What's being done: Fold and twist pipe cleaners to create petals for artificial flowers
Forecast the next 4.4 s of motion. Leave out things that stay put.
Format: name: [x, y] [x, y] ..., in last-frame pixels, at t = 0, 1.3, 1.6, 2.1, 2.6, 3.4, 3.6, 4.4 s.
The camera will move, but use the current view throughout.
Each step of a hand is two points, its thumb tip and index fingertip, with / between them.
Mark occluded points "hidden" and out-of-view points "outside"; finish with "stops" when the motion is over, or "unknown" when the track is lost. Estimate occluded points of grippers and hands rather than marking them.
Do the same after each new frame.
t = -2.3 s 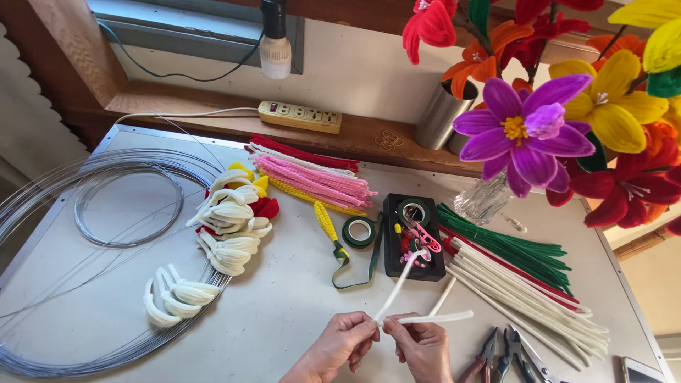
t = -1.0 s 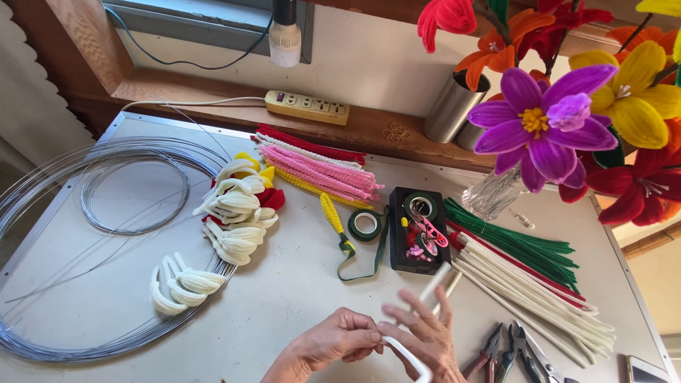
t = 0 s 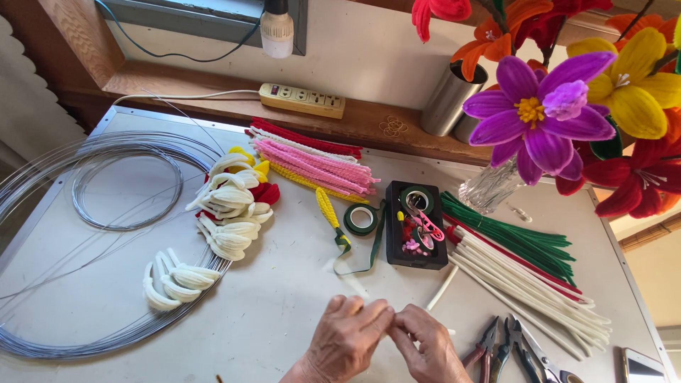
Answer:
white pipe cleaner petal: [389, 317] [376, 313] [379, 315] [374, 310] [375, 307] [364, 314] [362, 308] [372, 306]
left hand: [391, 323]/[390, 310] [372, 301]/[378, 305] [371, 307]/[377, 305] [373, 305]/[366, 316] [375, 302]/[396, 301] [363, 295]/[374, 308] [362, 291]/[374, 301] [377, 309]/[395, 307]
right hand: [387, 327]/[388, 331] [383, 314]/[373, 324] [387, 315]/[373, 323] [376, 321]/[372, 329] [374, 324]/[368, 329] [371, 334]/[362, 341] [378, 330]/[363, 309] [372, 340]/[366, 340]

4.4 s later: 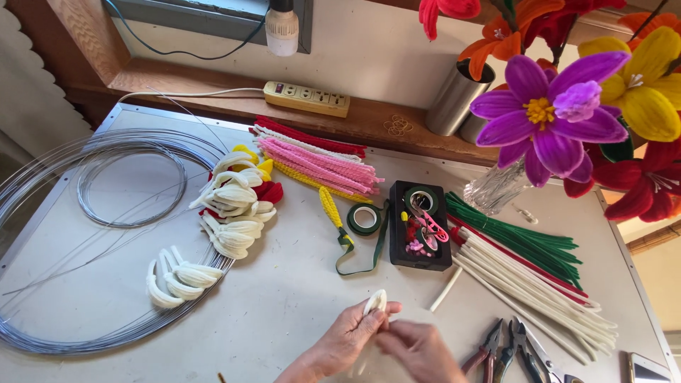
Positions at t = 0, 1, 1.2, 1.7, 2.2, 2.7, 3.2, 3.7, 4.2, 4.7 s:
white pipe cleaner petal: [376, 306] [387, 322] [387, 325] [389, 325] [389, 324] [384, 334] [384, 323] [387, 323] [385, 314] [384, 320]
left hand: [381, 310]/[399, 307] [397, 333]/[394, 354] [402, 336]/[406, 355] [402, 336]/[410, 355] [394, 325]/[389, 335] [383, 342]/[375, 346] [390, 331]/[397, 345] [397, 337]/[401, 350] [398, 327]/[402, 356] [373, 318]/[377, 314]
right hand: [376, 341]/[370, 340] [399, 318]/[396, 318] [402, 317]/[400, 321] [402, 315]/[396, 320] [397, 313]/[395, 318] [388, 322]/[388, 332] [393, 310]/[390, 321] [400, 308]/[400, 320] [383, 317]/[362, 315] [381, 326]/[373, 342]

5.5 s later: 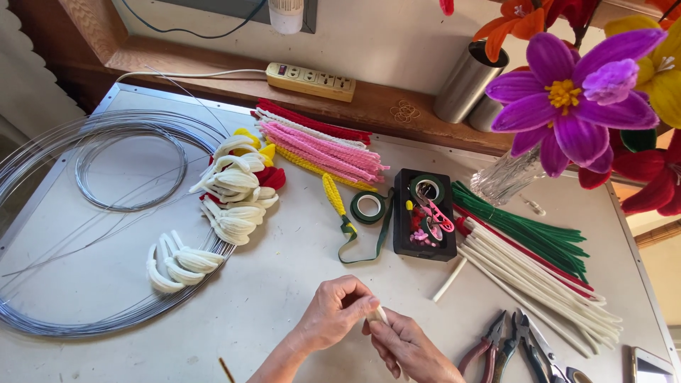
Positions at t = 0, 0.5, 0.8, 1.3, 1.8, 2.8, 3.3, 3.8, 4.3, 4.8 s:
white pipe cleaner petal: [379, 315] [381, 316] [382, 323] [382, 324] [377, 324] [399, 311] [394, 314] [394, 313] [385, 315] [374, 328]
left hand: [379, 300]/[370, 308] [367, 301]/[379, 294] [375, 317]/[388, 310] [375, 313]/[382, 311] [373, 313]/[376, 312] [393, 326]/[387, 341] [390, 327]/[386, 340] [391, 325]/[387, 338] [385, 322]/[382, 337] [382, 332]/[376, 345]
right hand: [372, 321]/[368, 337] [384, 327]/[385, 347] [387, 333]/[386, 354] [384, 333]/[385, 355] [380, 331]/[379, 352] [408, 305]/[399, 291] [394, 313]/[392, 316] [405, 309]/[405, 304] [388, 324]/[385, 312] [380, 331]/[374, 315]

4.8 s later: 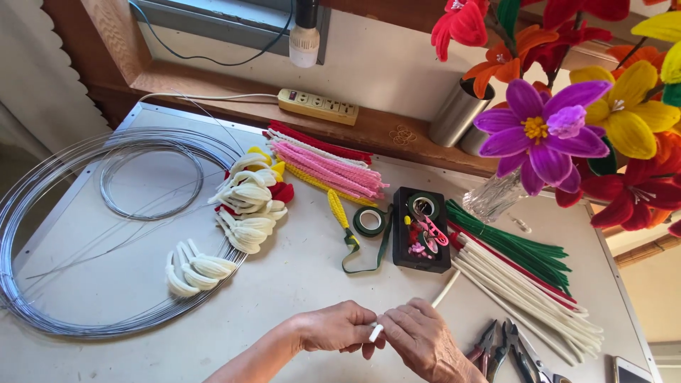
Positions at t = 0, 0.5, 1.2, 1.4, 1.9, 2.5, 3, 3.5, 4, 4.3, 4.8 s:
white pipe cleaner petal: [378, 330] [375, 324] [380, 310] [374, 297] [340, 289] [402, 322] [429, 305] [386, 294] [382, 305] [378, 321] [380, 329]
left hand: [384, 335]/[379, 347] [366, 330]/[367, 335] [375, 320]/[369, 334] [359, 305]/[356, 313] [342, 294]/[341, 309] [399, 335]/[402, 346] [422, 312]/[407, 324] [387, 302]/[385, 314] [381, 315]/[382, 327] [375, 333]/[377, 346] [387, 337]/[379, 351]
right hand: [384, 331]/[378, 317] [374, 318]/[386, 339] [383, 314]/[378, 313] [378, 301]/[374, 294] [344, 295]/[340, 273] [435, 292]/[415, 292] [430, 309]/[420, 308] [397, 306]/[399, 278] [395, 306]/[389, 290] [407, 331]/[404, 281] [387, 333]/[370, 311]

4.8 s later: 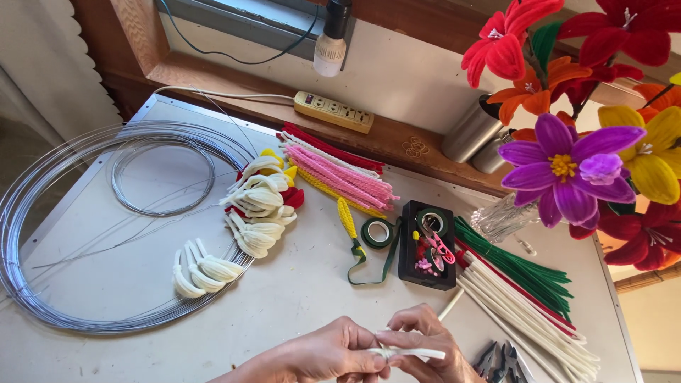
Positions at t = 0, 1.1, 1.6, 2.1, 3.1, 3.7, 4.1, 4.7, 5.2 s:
white pipe cleaner petal: [387, 352] [379, 345] [397, 315] [370, 286] [386, 315] [385, 319] [379, 323] [380, 317] [376, 327]
left hand: [394, 361]/[385, 374] [379, 349]/[367, 363] [395, 310]/[411, 290] [377, 302]/[383, 303] [384, 323]/[381, 337] [388, 329]/[374, 341] [378, 324]/[375, 335] [384, 321]/[382, 326] [383, 335]/[371, 345]
right hand: [395, 358]/[379, 333] [377, 353]/[383, 339] [402, 334]/[403, 341] [393, 305]/[385, 293] [383, 316]/[381, 312] [384, 316]/[381, 310] [387, 319]/[381, 307] [381, 320]/[377, 309] [381, 317]/[382, 310]

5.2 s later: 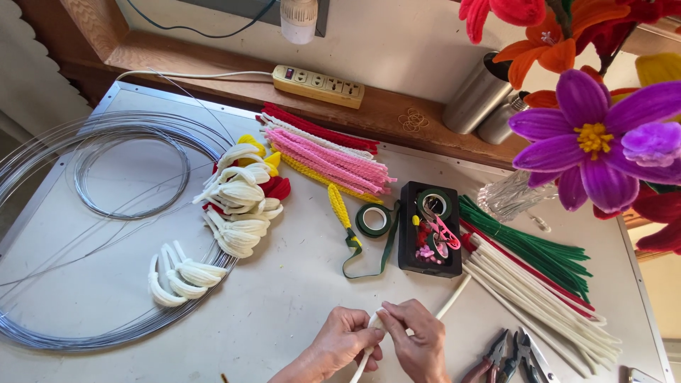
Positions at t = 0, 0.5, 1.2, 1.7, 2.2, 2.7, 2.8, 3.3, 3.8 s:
white pipe cleaner petal: [376, 323] [385, 313] [377, 319] [386, 317] [380, 323] [370, 349] [366, 338] [377, 326] [378, 322]
left hand: [384, 330]/[371, 342] [387, 323]/[377, 339] [388, 320]/[385, 343] [372, 316]/[376, 300] [372, 305]/[371, 297] [380, 327]/[387, 322] [373, 314]/[382, 306] [388, 346]/[369, 379] [389, 334]/[380, 364]
right hand: [381, 314]/[381, 307] [378, 317]/[374, 313] [382, 314]/[385, 306] [395, 315]/[393, 303] [392, 328]/[383, 332] [365, 376]/[361, 371] [365, 361]/[357, 359] [390, 323]/[381, 306] [385, 321]/[388, 306]

